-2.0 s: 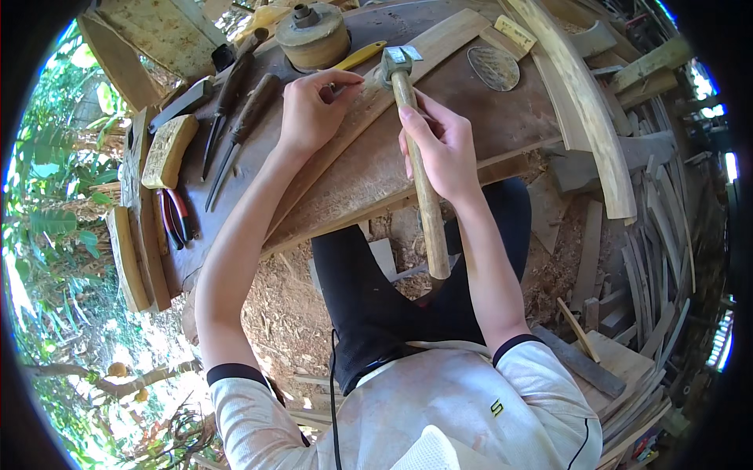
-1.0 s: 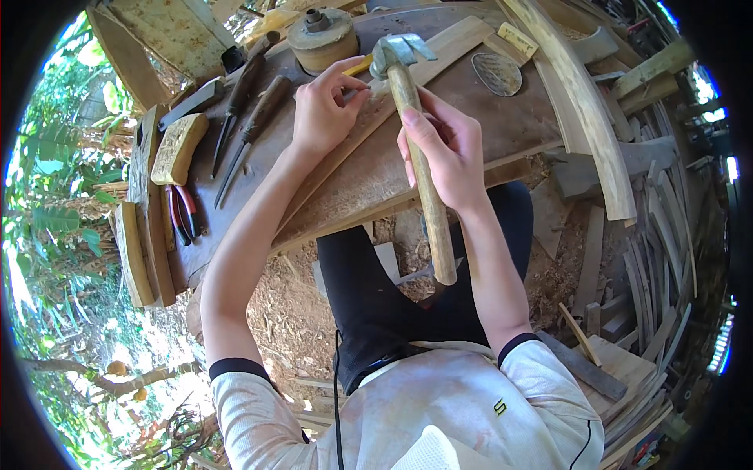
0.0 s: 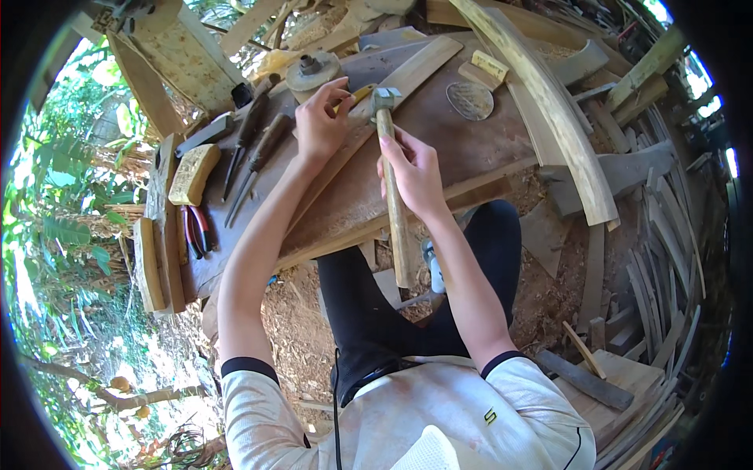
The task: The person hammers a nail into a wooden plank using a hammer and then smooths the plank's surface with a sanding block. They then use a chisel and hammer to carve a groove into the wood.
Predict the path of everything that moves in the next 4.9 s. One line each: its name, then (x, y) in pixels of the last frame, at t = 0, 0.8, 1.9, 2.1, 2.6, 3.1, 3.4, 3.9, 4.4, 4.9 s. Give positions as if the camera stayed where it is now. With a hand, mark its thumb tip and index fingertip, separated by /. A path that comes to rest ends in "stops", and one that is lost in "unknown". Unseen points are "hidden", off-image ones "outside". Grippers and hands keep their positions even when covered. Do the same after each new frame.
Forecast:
small metal nail: hidden hidden (252, 244) (250, 222) (285, 160) (311, 147) (317, 150) stops
left hand: (350, 101)/(345, 79) (318, 147)/(309, 124) (250, 254)/(243, 245) (248, 231)/(244, 222) (282, 168)/(281, 160) (309, 152)/(308, 146) (313, 156)/(314, 149) (315, 156)/(315, 150) (316, 156)/(316, 148) (318, 157)/(317, 138)

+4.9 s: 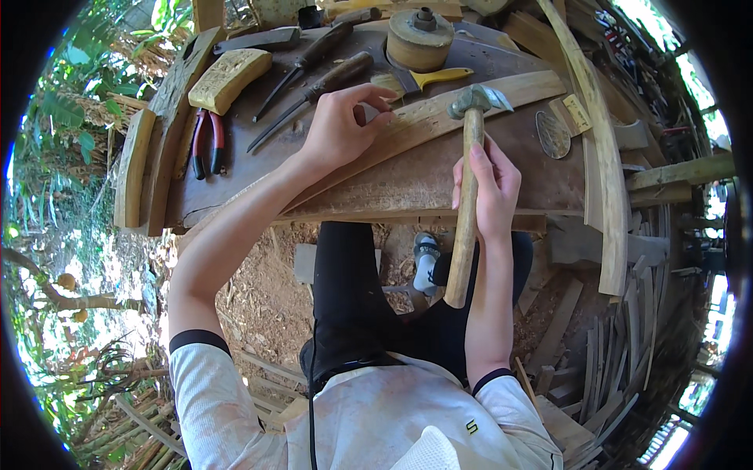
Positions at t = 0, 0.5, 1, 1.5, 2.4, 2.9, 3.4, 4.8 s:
claw hammer with wooden handle: (469, 182) (425, 180) (429, 178) (453, 176) (446, 178) stops
left hand: (387, 117)/(394, 96) (390, 121)/(387, 67) (391, 122)/(389, 67) (389, 121)/(394, 91) (388, 115)/(389, 109) (388, 115)/(388, 109) (388, 116)/(390, 109) (391, 117)/(398, 84)
right hand: (475, 145)/(461, 125) (422, 136)/(407, 117) (427, 137)/(410, 119) (453, 133)/(441, 117) (444, 136)/(438, 117) (443, 137)/(438, 116) (443, 138)/(438, 117) (439, 141)/(428, 117)

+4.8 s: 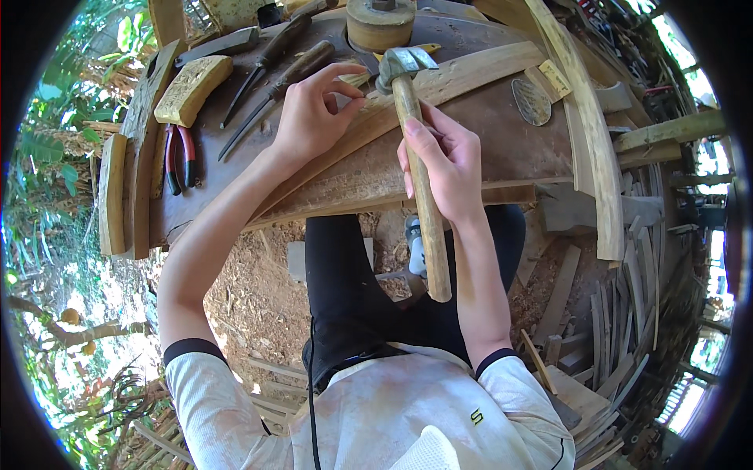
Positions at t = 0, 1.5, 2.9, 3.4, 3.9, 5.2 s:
claw hammer with wooden handle: (419, 160) (419, 157) (425, 158) (425, 158) (403, 162) (416, 166)
left hand: (360, 103)/(363, 68) (360, 104)/(361, 76) (355, 102)/(358, 96) (356, 105)/(363, 65) (357, 105)/(358, 68) (357, 98)/(359, 92)
right hand: (410, 120)/(396, 97) (412, 110)/(390, 99) (414, 117)/(408, 97) (417, 117)/(401, 92) (388, 118)/(372, 105) (408, 122)/(398, 105)

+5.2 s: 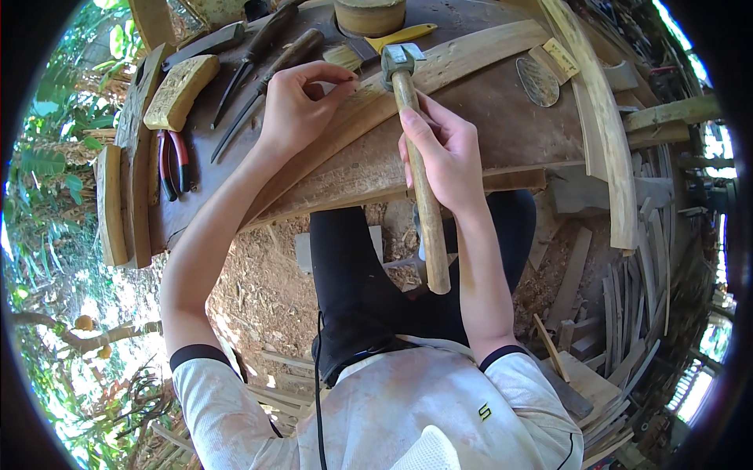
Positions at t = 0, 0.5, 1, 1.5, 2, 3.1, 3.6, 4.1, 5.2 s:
left hand: (351, 86)/(353, 80) (352, 92)/(354, 84) (352, 93)/(357, 57) (353, 93)/(355, 62) (355, 92)/(358, 74) (353, 92)/(356, 83) (354, 92)/(357, 83) (353, 92)/(356, 81) (354, 93)/(358, 63)
right hand: (405, 109)/(394, 91) (403, 111)/(394, 92) (410, 104)/(394, 82) (394, 105)/(378, 85) (407, 104)/(392, 86) (394, 118)/(390, 97) (394, 118)/(389, 99) (393, 119)/(390, 100) (401, 110)/(388, 90)

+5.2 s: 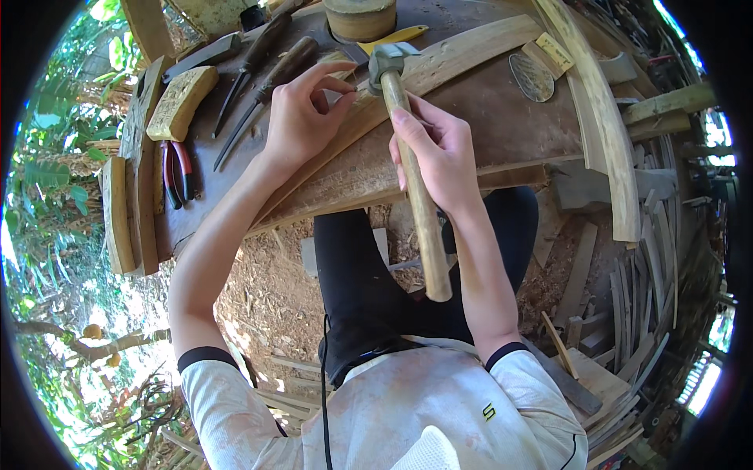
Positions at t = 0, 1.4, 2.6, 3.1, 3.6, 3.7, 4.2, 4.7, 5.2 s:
left hand: (350, 98)/(352, 68) (351, 100)/(350, 67) (349, 97)/(350, 89) (350, 97)/(354, 76) (349, 101)/(347, 62) (351, 102)/(350, 62) (348, 101)/(348, 64) (347, 103)/(353, 92) (345, 97)/(348, 88)

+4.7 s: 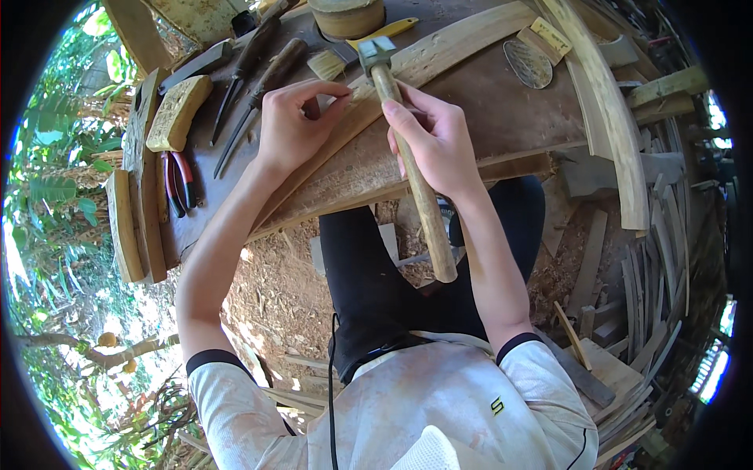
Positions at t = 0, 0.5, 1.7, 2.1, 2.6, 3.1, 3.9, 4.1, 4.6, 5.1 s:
left hand: (341, 101)/(345, 90) (338, 96)/(340, 87) (345, 97)/(336, 68) (344, 99)/(338, 71) (344, 98)/(346, 84) (340, 91)/(341, 82) (341, 97)/(341, 88) (343, 97)/(343, 89) (344, 98)/(339, 65) (345, 98)/(339, 67)

